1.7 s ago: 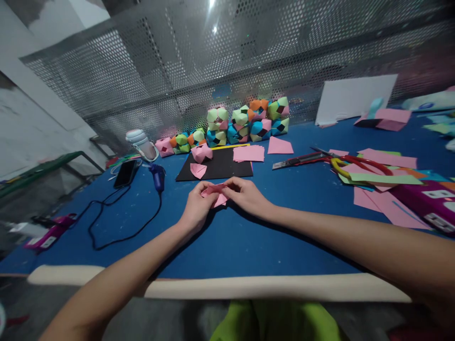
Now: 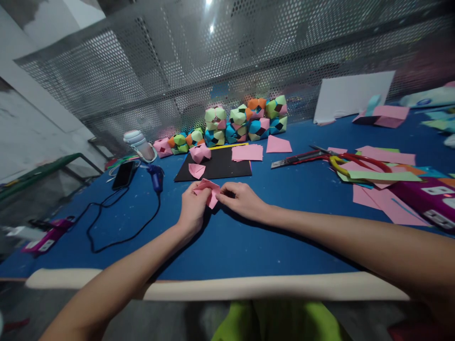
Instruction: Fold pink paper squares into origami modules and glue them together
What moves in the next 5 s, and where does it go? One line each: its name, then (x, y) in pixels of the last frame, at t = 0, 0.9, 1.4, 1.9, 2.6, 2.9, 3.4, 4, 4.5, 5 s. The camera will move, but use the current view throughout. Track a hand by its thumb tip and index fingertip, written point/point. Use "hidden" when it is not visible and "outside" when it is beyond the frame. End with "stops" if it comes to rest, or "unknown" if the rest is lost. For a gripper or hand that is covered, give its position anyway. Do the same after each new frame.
folded pink origami module: (210, 191) (212, 193) (211, 192) (212, 193) (216, 194) (219, 200) stops
left hand: (210, 192)/(212, 187) (212, 193)/(208, 190) (211, 193)/(212, 185) (213, 193)/(217, 186) (214, 194)/(219, 189) (220, 192)/(221, 193) (220, 193)/(213, 199) (223, 193)/(220, 193) stops
right hand: (217, 195)/(220, 200) (222, 190)/(222, 197) (221, 190)/(224, 199) (220, 190)/(227, 199) (222, 188)/(219, 191) (223, 191)/(221, 196) (223, 189)/(219, 193) (222, 190)/(227, 200) (224, 186)/(224, 196) (223, 191)/(226, 198)

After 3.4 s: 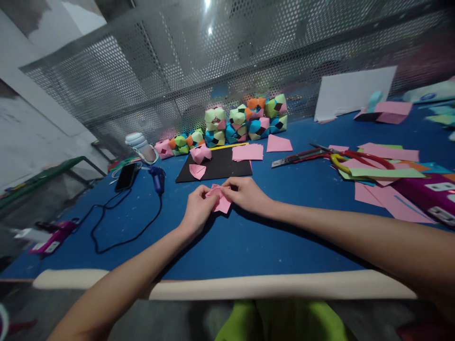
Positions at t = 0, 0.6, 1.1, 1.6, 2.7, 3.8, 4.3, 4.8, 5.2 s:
folded pink origami module: (220, 199) (220, 197) (221, 197) (220, 197) (222, 199) (192, 170) (184, 192) (137, 172) (175, 185)
blue hot glue gun: (158, 178) (158, 178) (158, 178) (158, 178) (158, 178) (158, 178) (157, 179) (194, 180) (223, 190)
left hand: (220, 193)/(214, 199) (223, 193)/(221, 193) (222, 194)/(219, 194) (220, 194)/(218, 194) (221, 193)/(218, 195) (182, 176)/(181, 178) (178, 190)/(178, 194) (129, 175)/(128, 176) (171, 189)/(168, 190)
right hand: (223, 189)/(220, 193) (223, 190)/(228, 200) (225, 186)/(225, 196) (224, 191)/(226, 198) (223, 192)/(227, 200) (201, 164)/(204, 176) (152, 190)/(155, 184) (169, 190)/(172, 190) (210, 209)/(211, 207)

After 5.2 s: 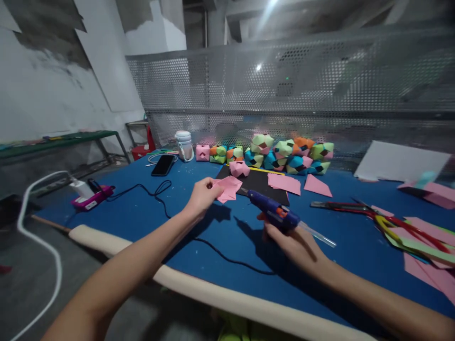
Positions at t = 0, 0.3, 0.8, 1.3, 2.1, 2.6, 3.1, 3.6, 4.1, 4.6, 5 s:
folded pink origami module: (227, 189) (240, 212) (243, 218) stops
blue hot glue gun: (272, 209) (265, 224) (265, 225) (265, 228) (264, 226) (267, 227) (264, 228) (267, 226) stops
left hand: (223, 190)/(219, 190) (240, 207)/(236, 210) (245, 214)/(240, 215) (246, 216)/(238, 217) (242, 216)/(239, 218) stops
right hand: (266, 224)/(261, 222) (265, 235)/(266, 236) (267, 235)/(267, 237) (267, 236)/(266, 238) (268, 236)/(267, 238) (269, 236)/(271, 241) (268, 238)/(267, 241) (270, 236)/(270, 241) stops

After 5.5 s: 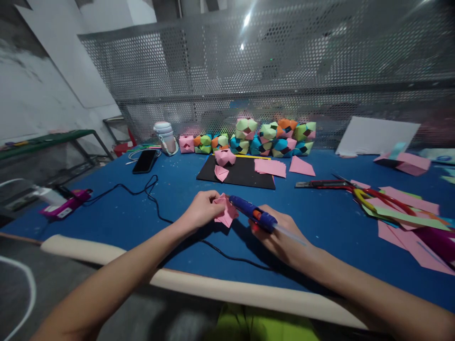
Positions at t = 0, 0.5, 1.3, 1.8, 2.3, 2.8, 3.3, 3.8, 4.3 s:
folded pink origami module: (225, 210) (220, 202) (239, 228) (241, 235) (241, 229) (238, 229) (240, 235) (242, 242) (245, 237)
blue hot glue gun: (252, 213) (256, 208) (262, 197) stops
left hand: (224, 208)/(221, 209) (221, 202)/(220, 200) (240, 223)/(237, 223) (244, 225)/(241, 225) (236, 216)/(236, 219) (237, 215)/(236, 218) (242, 217)/(236, 220) (238, 229)/(241, 231) (239, 224)/(239, 228)

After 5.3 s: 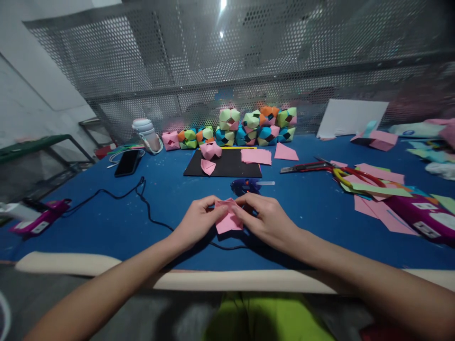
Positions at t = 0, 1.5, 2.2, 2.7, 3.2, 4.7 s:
folded pink origami module: (228, 216) (218, 205) (219, 207) (219, 206) (220, 206) (216, 202)
blue hot glue gun: (246, 187) (244, 200) (244, 201) (245, 200) (246, 200) (253, 190)
left hand: (228, 207)/(228, 212) (216, 200)/(213, 208) (215, 202)/(211, 209) (215, 201)/(211, 209) (215, 201)/(210, 210) (214, 198)/(212, 204)
right hand: (236, 206)/(237, 213) (244, 212)/(247, 214) (244, 212)/(246, 214) (245, 213)/(247, 214) (247, 212)/(248, 213) (247, 201)/(238, 199)

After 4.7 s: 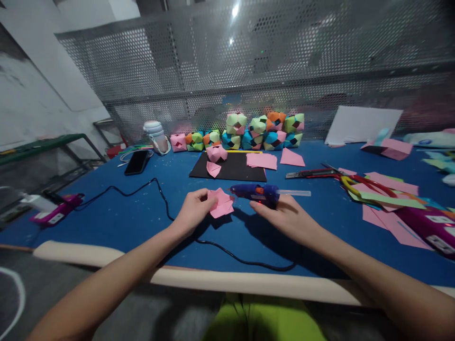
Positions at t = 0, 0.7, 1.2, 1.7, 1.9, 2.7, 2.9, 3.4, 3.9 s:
folded pink origami module: (220, 203) (223, 208) (223, 203) (228, 210) (233, 215) (233, 220) (232, 221) (232, 222) (230, 225)
blue hot glue gun: (257, 193) (250, 200) (251, 196) (253, 191) stops
left hand: (218, 199)/(216, 205) (222, 203)/(218, 209) (221, 200)/(218, 205) (225, 203)/(221, 211) (230, 207)/(226, 215) (231, 206)/(231, 212) (229, 207)/(230, 212) (231, 208)/(232, 212) (231, 210)/(228, 214)
right hand: (251, 203)/(242, 201) (248, 210)/(243, 213) unknown

